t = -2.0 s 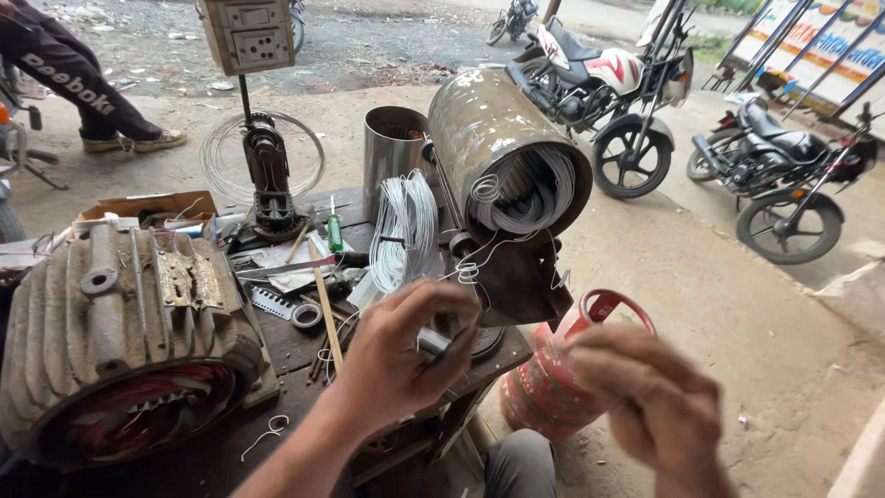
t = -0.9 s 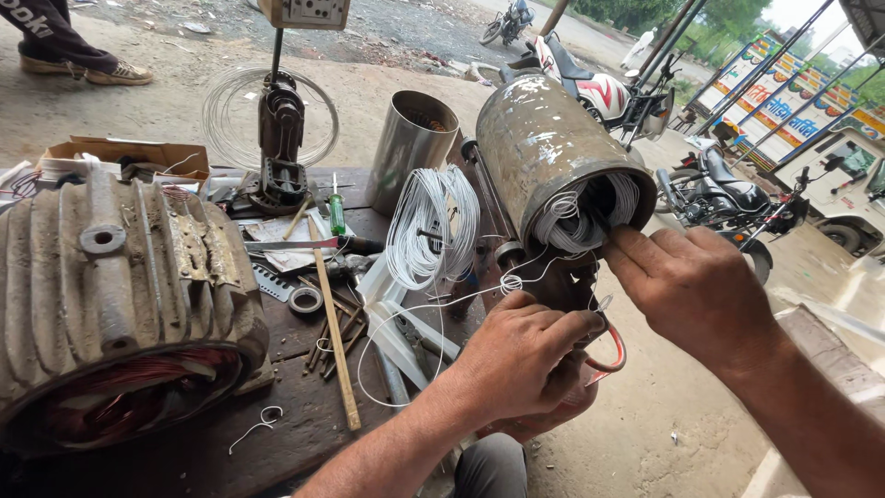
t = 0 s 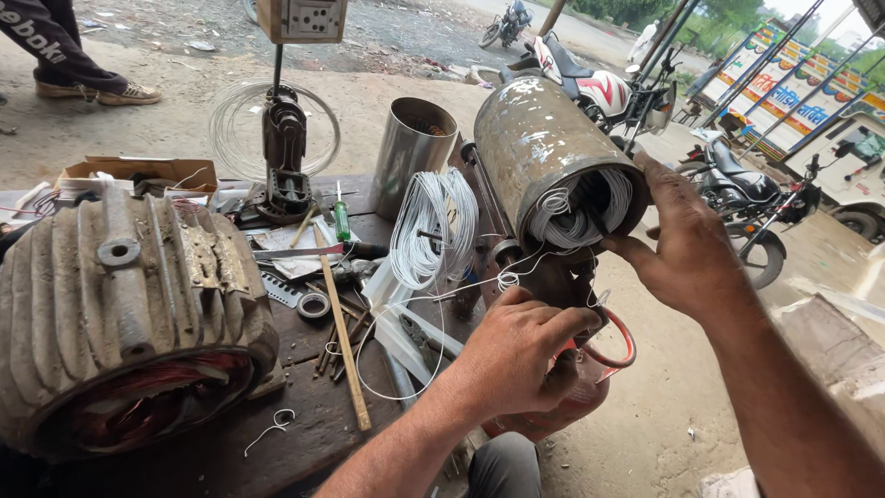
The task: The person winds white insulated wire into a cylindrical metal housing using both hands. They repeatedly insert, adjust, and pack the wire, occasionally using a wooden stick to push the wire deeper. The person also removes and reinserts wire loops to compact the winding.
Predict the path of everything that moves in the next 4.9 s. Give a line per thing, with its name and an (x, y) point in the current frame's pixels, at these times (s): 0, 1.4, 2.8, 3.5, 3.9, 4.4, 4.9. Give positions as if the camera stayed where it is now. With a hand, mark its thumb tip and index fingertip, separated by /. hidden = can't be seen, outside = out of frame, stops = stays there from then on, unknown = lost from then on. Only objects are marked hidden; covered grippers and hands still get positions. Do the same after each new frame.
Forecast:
cylindrical metal motor housing: (556, 159) (538, 156) (543, 176) stops
short brown wooden stick: hidden hidden hidden (364, 343) (410, 446) (516, 472) (603, 370)
left hand: (559, 368)/(592, 319) (553, 365)/(581, 316) (344, 429)/(341, 408) (352, 364)/(339, 332) (370, 475)/(365, 460) (473, 441)/(460, 413) (565, 340)/(564, 311)
right hand: (606, 243)/(641, 156) (600, 208)/(622, 160) (566, 358)/(589, 359) (526, 426)/(535, 420) (493, 455)/(493, 426) (547, 495)/(565, 467) (628, 382)/(638, 381)

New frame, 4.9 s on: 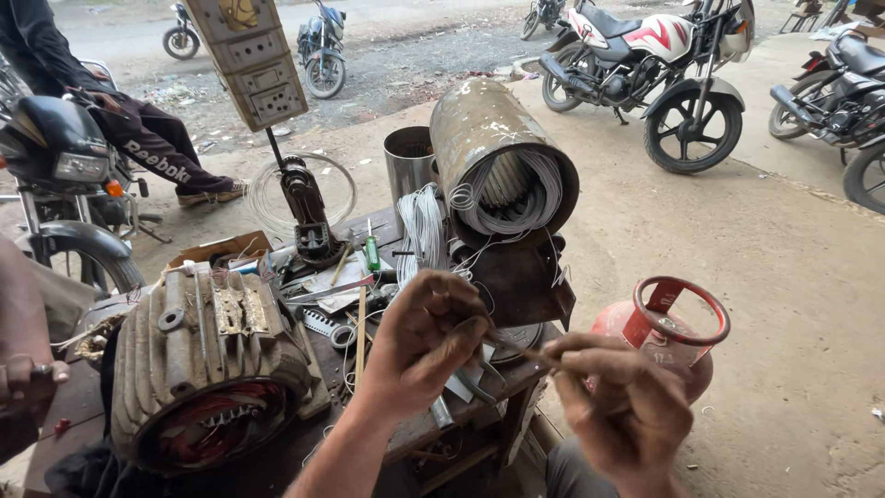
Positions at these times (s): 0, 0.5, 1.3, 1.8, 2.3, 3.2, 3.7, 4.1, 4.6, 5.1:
cylindrical metal motor housing: (501, 159) (498, 158) (479, 163) stops
rotating metal roller stand: (514, 279) (514, 279) (455, 292) (434, 290) stops
short brown wooden stick: (526, 353) (538, 235) (499, 233) (473, 231) (455, 234) hidden hidden hidden hidden hidden
left hand: (478, 328)/(473, 299) (477, 206)/(418, 135) (437, 200)/(422, 174) (433, 202)/(415, 176) (431, 208)/(410, 160) (435, 231)/(410, 163) (442, 210)/(415, 169) (443, 203)/(411, 176) (440, 209)/(410, 173) (443, 193)/(408, 177)
right hand: (563, 363)/(568, 360) (553, 255)/(562, 257) (502, 247)/(515, 249) (471, 237)/(482, 238) (460, 249)/(467, 242) (432, 270)/(454, 234) (434, 268)/(451, 252) (431, 267)/(448, 254) (434, 265)/(453, 254) (435, 263)/(448, 246)

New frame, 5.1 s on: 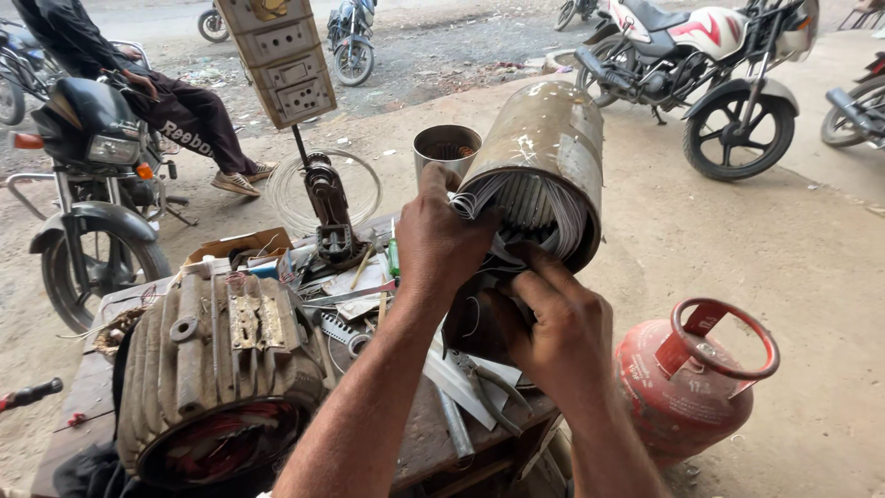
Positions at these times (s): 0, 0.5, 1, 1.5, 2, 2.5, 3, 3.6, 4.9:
rotating metal roller stand: (473, 315) (473, 315) (519, 333) (523, 346) stops
left hand: (497, 210)/(456, 189) (484, 209)/(447, 180) (505, 243)/(451, 201) (523, 238)/(466, 194) (526, 239)/(477, 205) (525, 238)/(474, 207) (489, 277)/(452, 240) (532, 258)/(543, 230) (533, 336)/(521, 276)
right hand: (488, 296)/(504, 277) (485, 295)/(504, 277) (554, 271)/(561, 244) (576, 280)/(557, 262) (579, 278)/(559, 260) (554, 280)/(553, 266) (563, 282)/(559, 256) (561, 273)/(578, 277) (588, 321)/(594, 301)

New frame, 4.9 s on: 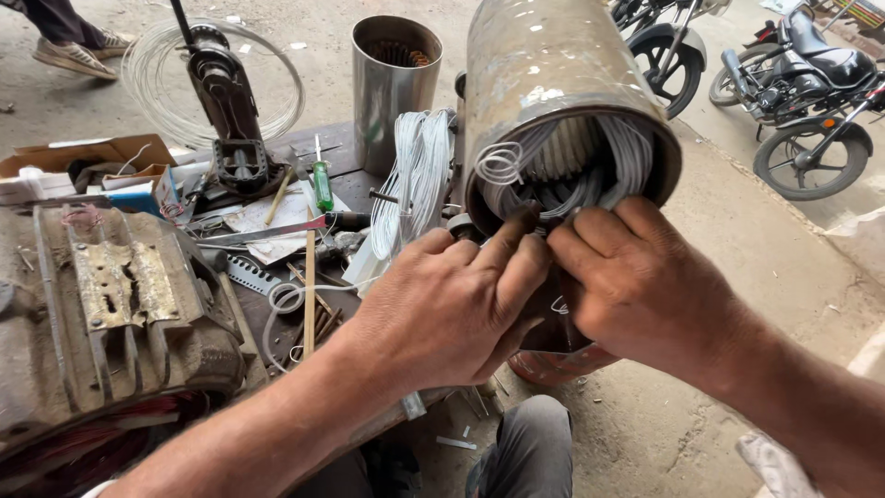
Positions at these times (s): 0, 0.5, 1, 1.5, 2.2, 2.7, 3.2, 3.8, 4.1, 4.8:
cylindrical metal motor housing: (567, 111) (558, 120) (558, 120) (558, 120) (558, 120) (558, 120) (558, 120) (549, 94) (551, 92) (542, 100)
rotating metal roller stand: (553, 311) (553, 311) (553, 311) (553, 311) (524, 300) (526, 223) (504, 288) (523, 305) stops
left hand: (527, 308)/(520, 235) (522, 314)/(497, 232) (435, 312)/(432, 250) (532, 429)/(546, 373) (486, 286)/(431, 196) (311, 310)/(263, 249) (558, 420)/(559, 351) (484, 196)/(535, 150) (480, 203)/(541, 148) (514, 204)/(525, 182)
right hand: (584, 288)/(592, 266) (594, 337)/(590, 303) (590, 363)/(602, 334) (570, 335)/(612, 293) (553, 315)/(589, 275) (740, 227)/(750, 224) (737, 285)/(753, 277) (554, 202)/(565, 190) (556, 217)/(564, 196) (557, 218)/(564, 211)

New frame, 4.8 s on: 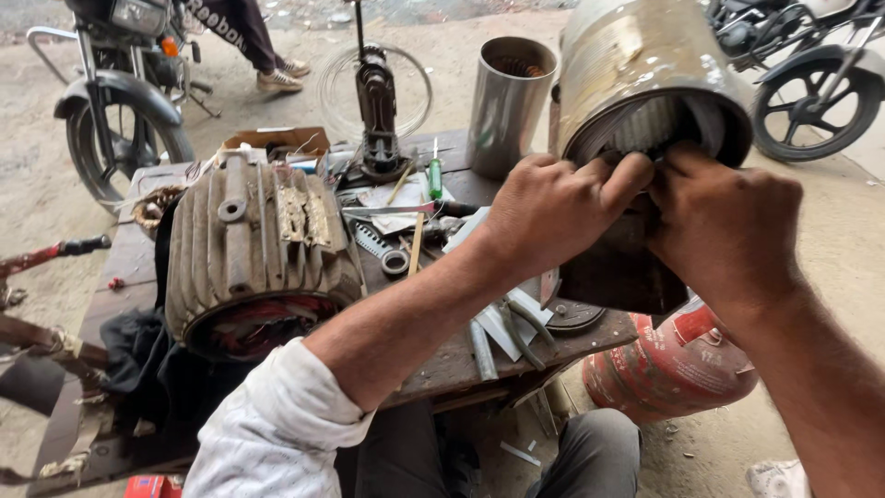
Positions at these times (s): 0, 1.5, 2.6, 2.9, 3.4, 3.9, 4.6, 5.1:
cylindrical metal motor housing: (650, 86) (601, 102) (632, 90) (631, 86) (638, 87) (631, 94) (624, 93) (621, 92)
rotating metal roller stand: (615, 266) (615, 266) (615, 266) (561, 210) (561, 201) (571, 200) (564, 207) (565, 205)
left hand: (612, 183)/(625, 160) (629, 178)/(648, 126) (585, 161)/(530, 72) (569, 125)/(551, 34) (558, 112)/(564, 64) (540, 144)/(539, 118) (527, 156)/(532, 124) (540, 154)/(532, 119)
right hand: (655, 203)/(663, 195) (599, 187)/(617, 168) (752, 36)/(767, 44) outside outside outside outside/(712, 27) outside/(723, 3)

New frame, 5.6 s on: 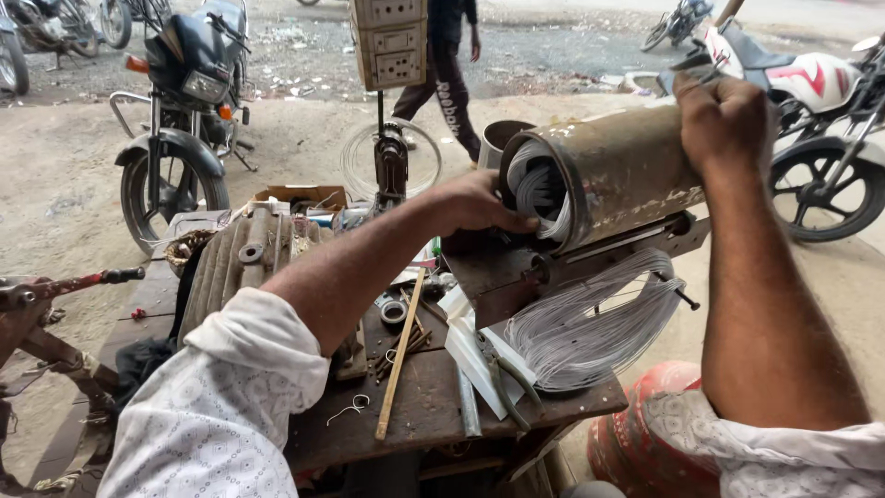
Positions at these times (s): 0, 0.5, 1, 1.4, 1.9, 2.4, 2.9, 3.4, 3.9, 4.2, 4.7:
cylindrical metal motor housing: (608, 173) (606, 176) (613, 174) (613, 178) (606, 173) (594, 183) (595, 189) (597, 202) (602, 190) (609, 192) (610, 195)
rotating metal roller stand: (553, 266) (558, 268) (570, 257) (614, 284) (616, 274) (591, 287) (596, 316) (601, 341) (614, 323) stops
left hand: (547, 231)/(543, 203) (538, 236)/(528, 165) (510, 153)/(463, 109) (551, 138)/(520, 118) (550, 107)/(517, 125) (522, 113)/(535, 138) (504, 137)/(515, 177) (500, 139)/(526, 158) (531, 97)/(559, 121) (530, 100)/(548, 118) (527, 106)/(547, 118)
right hand: (677, 64)/(683, 100) (679, 66)/(700, 83) (698, 59)/(752, 78) (821, 165)/(826, 174) (678, 185)/(670, 197) (672, 253)/(680, 237) (681, 282)/(679, 268) (675, 288)/(668, 266) (698, 283)/(744, 259) (663, 277)/(654, 270) (667, 287)/(657, 272)

